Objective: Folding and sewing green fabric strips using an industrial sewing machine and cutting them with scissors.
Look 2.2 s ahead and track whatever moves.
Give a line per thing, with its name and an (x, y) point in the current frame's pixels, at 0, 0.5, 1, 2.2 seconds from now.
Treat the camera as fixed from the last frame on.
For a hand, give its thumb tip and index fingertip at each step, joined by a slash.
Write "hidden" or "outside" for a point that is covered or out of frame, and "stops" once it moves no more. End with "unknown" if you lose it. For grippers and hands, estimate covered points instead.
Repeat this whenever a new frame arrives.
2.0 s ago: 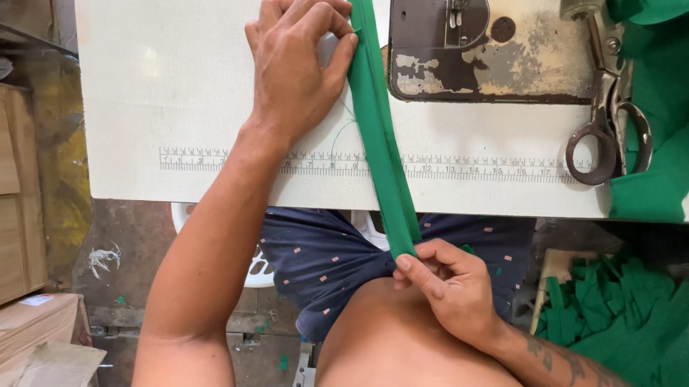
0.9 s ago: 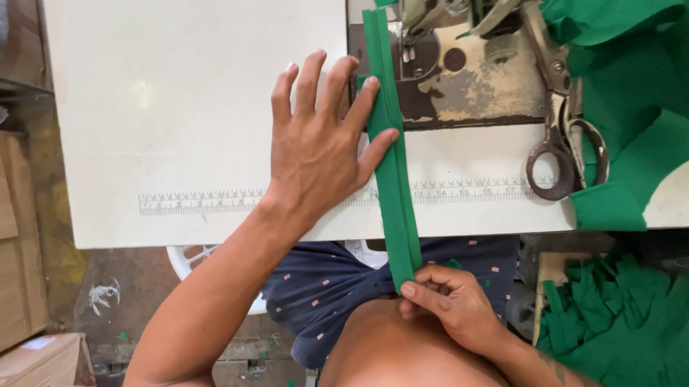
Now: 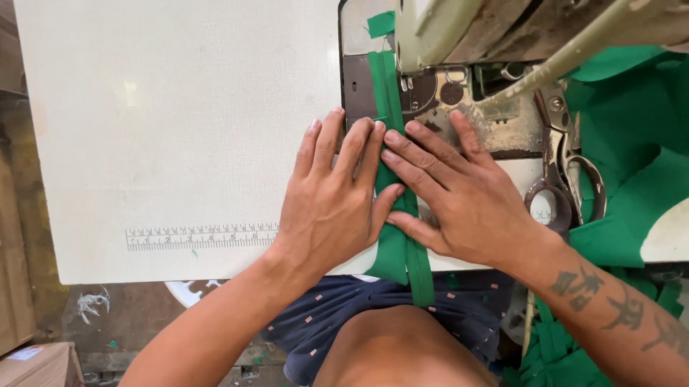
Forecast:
left hand: (400, 182)/(378, 126) (415, 159)/(395, 100) (413, 154)/(391, 95) (410, 158)/(394, 101)
right hand: (388, 218)/(381, 151) (394, 191)/(400, 126) (394, 187)/(396, 122) (391, 189)/(394, 124)

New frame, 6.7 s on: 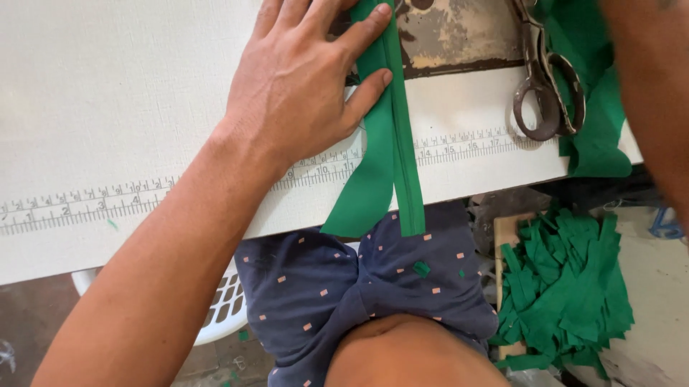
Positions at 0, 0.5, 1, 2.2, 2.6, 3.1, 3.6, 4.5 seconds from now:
green zipper with fabric strip: (392, 102) (392, 109) (395, 106) (390, 116) (400, 109) (395, 110) (395, 107) (384, 32)
left hand: (391, 74)/(384, 10) (395, 77)/(391, 2) (396, 225)/(372, 223) (396, 141)/(388, 93) (405, 143)/(389, 94) (387, 97)/(377, 41) (383, 92)/(373, 21) (371, 116)/(370, 58)

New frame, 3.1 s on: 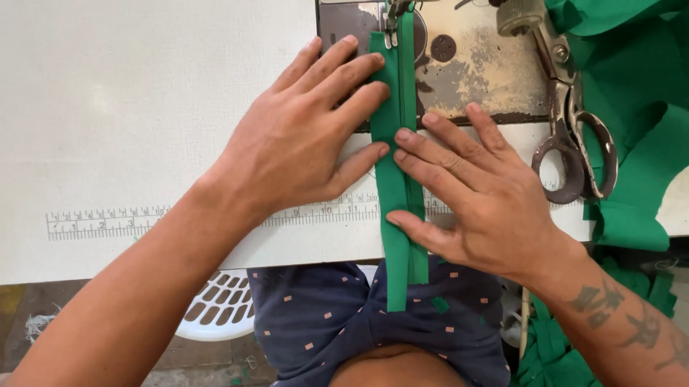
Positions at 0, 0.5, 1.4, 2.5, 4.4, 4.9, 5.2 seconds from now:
green zipper with fabric strip: (395, 159) (397, 158) (392, 85) (389, 86) outside outside outside
large metal scissors: (564, 99) (564, 99) (564, 99) (564, 99) (564, 99) (564, 99) (556, 116)
left hand: (387, 147)/(382, 94) (385, 141)/(380, 75) (366, 168)/(370, 112) (377, 220)/(388, 184) outside outside outside
right hand: (388, 217)/(394, 155) (382, 204)/(390, 148) (396, 211)/(394, 160) (389, 261)/(393, 197) unknown

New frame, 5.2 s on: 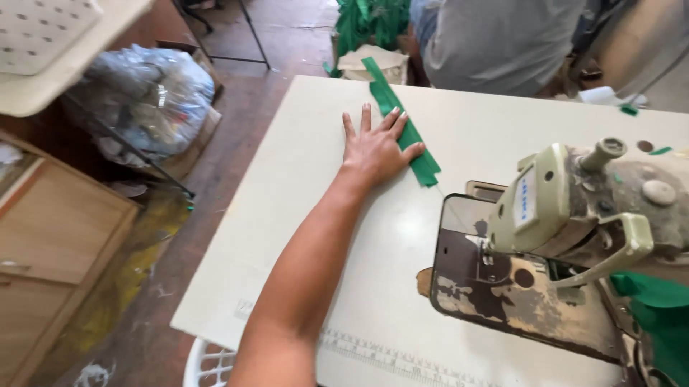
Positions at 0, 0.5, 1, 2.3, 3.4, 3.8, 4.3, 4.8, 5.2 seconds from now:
green zipper with fabric strip: (401, 121) (323, 277) (344, 344) (344, 341) (415, 342) stops
large metal scissors: (631, 360) (637, 382) outside outside (605, 370) stops
left hand: (425, 146)/(404, 114) (399, 365)/(394, 287) outside/(402, 327) outside/(413, 335) (412, 352)/(410, 323) outside outside outside outside

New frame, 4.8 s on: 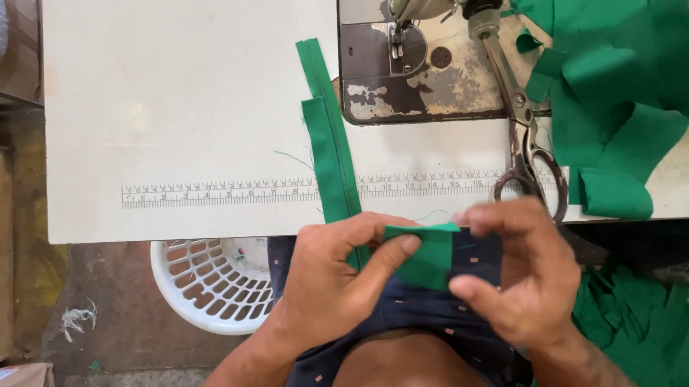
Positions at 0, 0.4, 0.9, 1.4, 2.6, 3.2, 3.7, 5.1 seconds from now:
green zipper with fabric strip: (335, 172) (335, 172) (335, 172) (335, 172) (355, 188) (359, 198) (358, 176) (395, 173)
green fabric strip: (422, 254) (439, 229) (433, 254) (436, 251) (388, 238) (387, 230) (375, 229) (423, 175)
left hand: (412, 241)/(419, 233) (443, 246)/(425, 216) (437, 247)/(424, 233) (436, 230)/(426, 227) (374, 138)/(365, 142) (382, 124)/(368, 136) (369, 133)/(374, 139) (407, 144)/(397, 115)
right hand: (451, 286)/(465, 218) (463, 236)/(467, 227) (450, 244)/(447, 215) (442, 245)/(437, 218) (392, 298)/(396, 298) (390, 284)/(390, 281) (372, 292)/(377, 290) (420, 197)/(409, 148)

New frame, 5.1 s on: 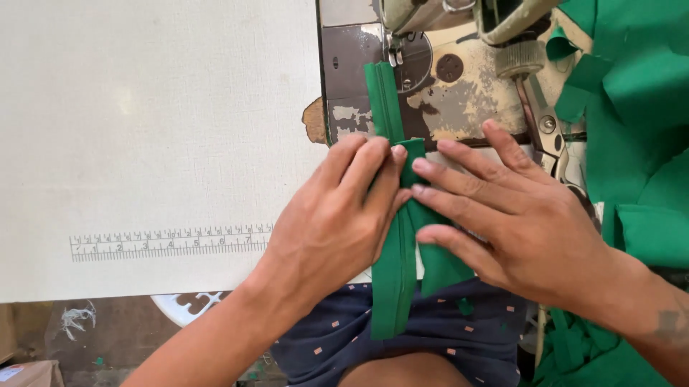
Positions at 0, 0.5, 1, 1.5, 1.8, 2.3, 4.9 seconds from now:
green zipper with fabric strip: (396, 210) (390, 202) (391, 202) (392, 209) (385, 192) (382, 169) (373, 166)
green fabric strip: (431, 220) (425, 205) (424, 205) (425, 208) (429, 203) (429, 187) (423, 191)
left hand: (410, 185)/(397, 146) (408, 213)/(389, 161) (402, 214)/(402, 173) (397, 209)/(397, 173) (395, 172)/(396, 126) (392, 139)/(391, 94) (396, 158)/(391, 111)
right hand: (426, 243)/(412, 184) (415, 229)/(403, 155) (415, 228)/(402, 155) (411, 229)/(399, 153) (411, 187)/(399, 105) (409, 156)/(397, 76) outside

